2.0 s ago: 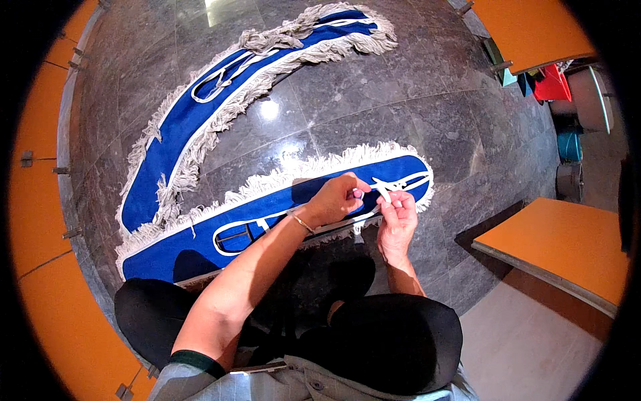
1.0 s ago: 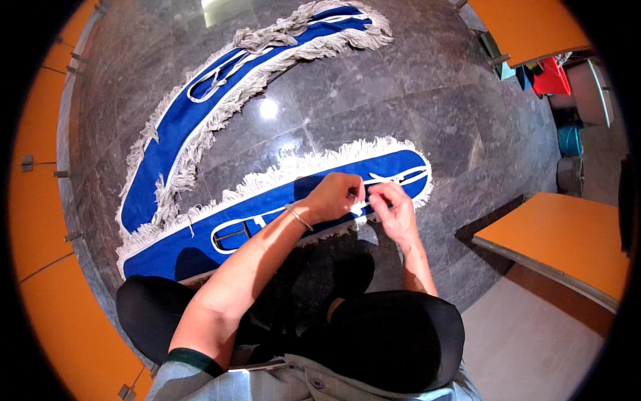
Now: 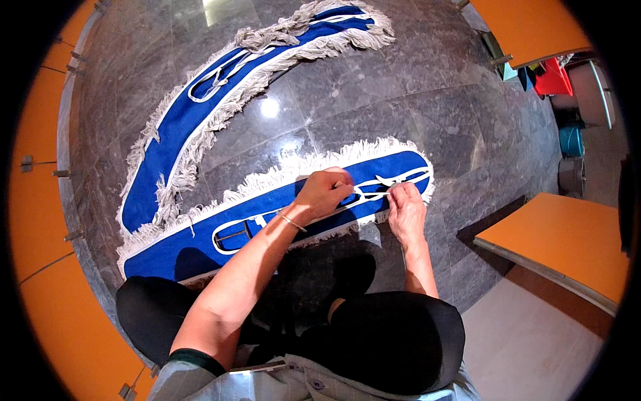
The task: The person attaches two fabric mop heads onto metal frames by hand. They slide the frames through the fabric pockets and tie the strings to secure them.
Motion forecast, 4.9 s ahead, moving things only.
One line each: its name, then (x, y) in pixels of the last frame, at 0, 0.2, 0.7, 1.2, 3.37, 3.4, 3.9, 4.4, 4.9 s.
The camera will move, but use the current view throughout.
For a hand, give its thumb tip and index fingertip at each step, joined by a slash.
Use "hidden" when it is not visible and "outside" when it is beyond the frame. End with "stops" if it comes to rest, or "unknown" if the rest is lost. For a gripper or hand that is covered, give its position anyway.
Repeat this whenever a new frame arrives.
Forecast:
blue fringed mop head on metal frame: (272, 210) (272, 209) (271, 211) (270, 210) (254, 219) (255, 220) (245, 216) (232, 220) (269, 220)
left hand: (351, 188)/(348, 192) (364, 183)/(364, 194) (371, 204)/(369, 202) (373, 196)/(366, 192) (314, 214)/(324, 208) (314, 214)/(324, 208) (304, 196)/(301, 195) (301, 192)/(298, 188) (311, 168)/(307, 165)
right hand: (390, 195)/(392, 193) (389, 196)/(391, 194) (388, 184)/(380, 181) (382, 191)/(380, 191) (316, 234)/(331, 230) (315, 237)/(332, 232) (328, 233)/(330, 230) (334, 218)/(332, 217) (329, 226)/(329, 223)

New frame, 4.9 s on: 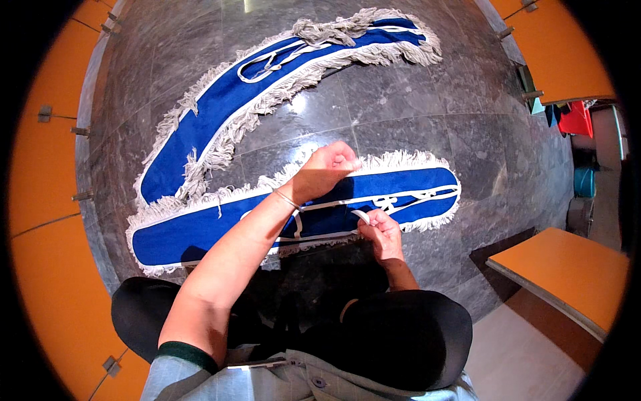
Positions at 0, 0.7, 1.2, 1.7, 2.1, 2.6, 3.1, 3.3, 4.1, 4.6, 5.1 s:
blue fringed mop head on metal frame: (306, 213) (304, 218) (308, 219) (274, 206) (278, 206) (278, 206) (279, 209) (273, 207) (282, 208) (280, 210) (285, 211)
left hand: (357, 169)/(353, 165) (328, 192)/(343, 188) (320, 189)/(320, 190) (352, 200)/(352, 197) (355, 209)/(352, 212) (349, 206)/(352, 205) (350, 204)/(355, 198) (337, 205)/(334, 203) (358, 214)/(353, 208) (350, 206)/(344, 200) (352, 210)/(353, 206)
right hand: (362, 227)/(363, 224) (359, 229)/(361, 229) (361, 227)/(363, 226) (361, 215)/(362, 213) (354, 205)/(357, 195) (362, 208)/(359, 204) (358, 206)/(353, 205) (364, 210)/(368, 210) (360, 204)/(357, 202) (368, 216)/(368, 220) (356, 208)/(353, 205)

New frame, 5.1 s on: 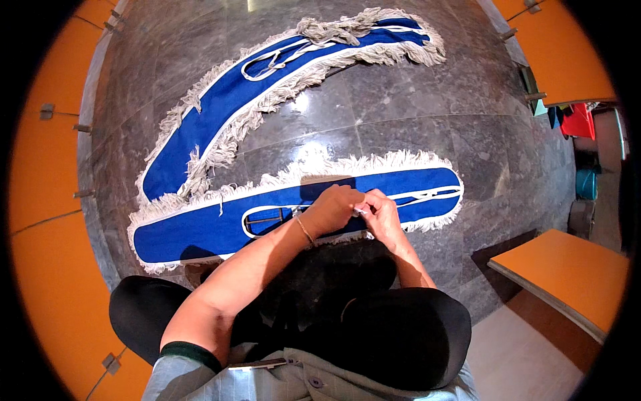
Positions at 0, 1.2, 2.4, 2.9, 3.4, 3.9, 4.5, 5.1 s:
blue fringed mop head on metal frame: (288, 211) (273, 212) (288, 217) (286, 218) (286, 218) (285, 218) (284, 218) (288, 226)
left hand: (355, 210)/(356, 206) (334, 216)/(331, 209) (296, 202)/(289, 200) (296, 202)/(303, 197) (281, 208)/(282, 205) (281, 204)/(290, 202) (291, 206)/(290, 201) (306, 210)/(312, 205)
right hand: (359, 208)/(356, 204) (359, 202)/(361, 195) (301, 236)/(308, 237) (304, 248)/(303, 239) (314, 236)/(306, 221) (314, 226)/(311, 212) (315, 220)/(313, 207) (306, 207)/(306, 199)

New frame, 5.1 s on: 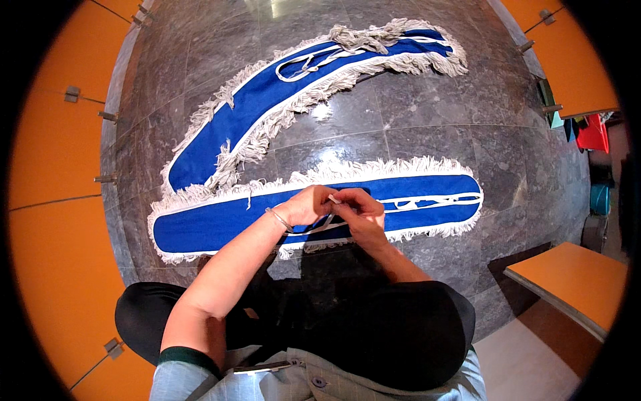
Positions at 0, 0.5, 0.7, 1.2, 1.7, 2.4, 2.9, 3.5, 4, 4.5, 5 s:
left hand: (333, 209)/(339, 204) (332, 208)/(332, 210) (330, 209)/(333, 210) (329, 206)/(326, 201) (325, 204)/(326, 199) (324, 213)/(323, 210) (331, 210)/(325, 211) (328, 206)/(327, 209) (312, 208)/(324, 206) (319, 207)/(323, 204) (326, 205)/(335, 194)
right hand: (335, 205)/(335, 197) (323, 215)/(330, 207) (328, 214)/(334, 214) (337, 202)/(331, 197) (334, 205)/(333, 205) (345, 220)/(348, 220) (336, 211)/(330, 199) (341, 207)/(341, 208) (341, 222)/(342, 222) (335, 208)/(337, 205) (330, 205)/(325, 202)

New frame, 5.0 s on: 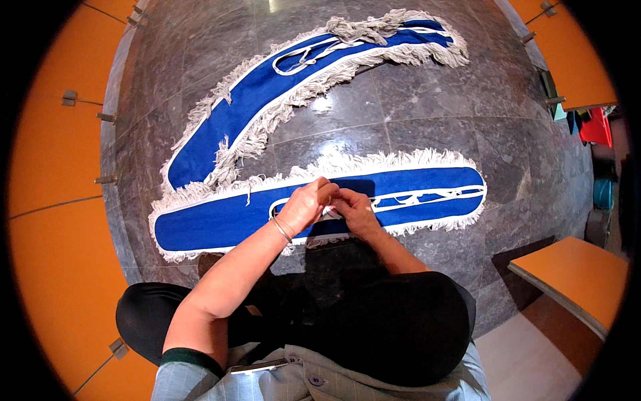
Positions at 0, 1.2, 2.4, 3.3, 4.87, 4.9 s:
blue fringed mop head on metal frame: (324, 217) (324, 216) (323, 214) (289, 209) (417, 329) (444, 338)
left hand: (328, 201)/(337, 190) (322, 207)/(327, 197) (308, 214)/(310, 211) (234, 197)/(236, 175) (121, 339)/(115, 314) (125, 345)/(119, 322)
right hand: (332, 201)/(327, 198) (333, 202)/(333, 203) (335, 202)/(340, 201) (306, 222)/(302, 209) (213, 327)/(253, 350) (228, 343)/(268, 364)

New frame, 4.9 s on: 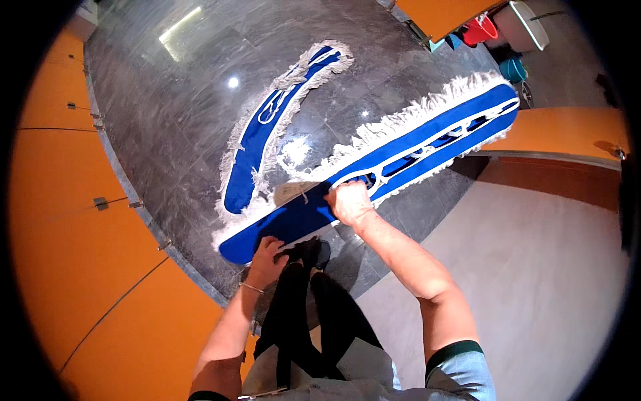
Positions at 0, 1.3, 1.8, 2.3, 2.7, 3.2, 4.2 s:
blue fringed mop head on metal frame: (367, 174) (431, 208) (430, 215) (417, 251) (421, 274) (404, 219) (404, 219)
blue fringed fabric mop head: (266, 118) (266, 118) (266, 118) (266, 118) (266, 118) (266, 118) (286, 114)
left hand: (285, 257)/(281, 244) (253, 261)/(252, 256) (243, 257)/(239, 252) (244, 254)/(241, 250) (248, 240)/(245, 237) (265, 191)/(262, 191) (253, 194)/(255, 207)
right hand: (328, 199)/(337, 202) (405, 233)/(407, 234) (402, 239)/(405, 241) (394, 285)/(396, 288) (408, 296)/(411, 290) (398, 223)/(399, 225) (340, 69)/(330, 64)

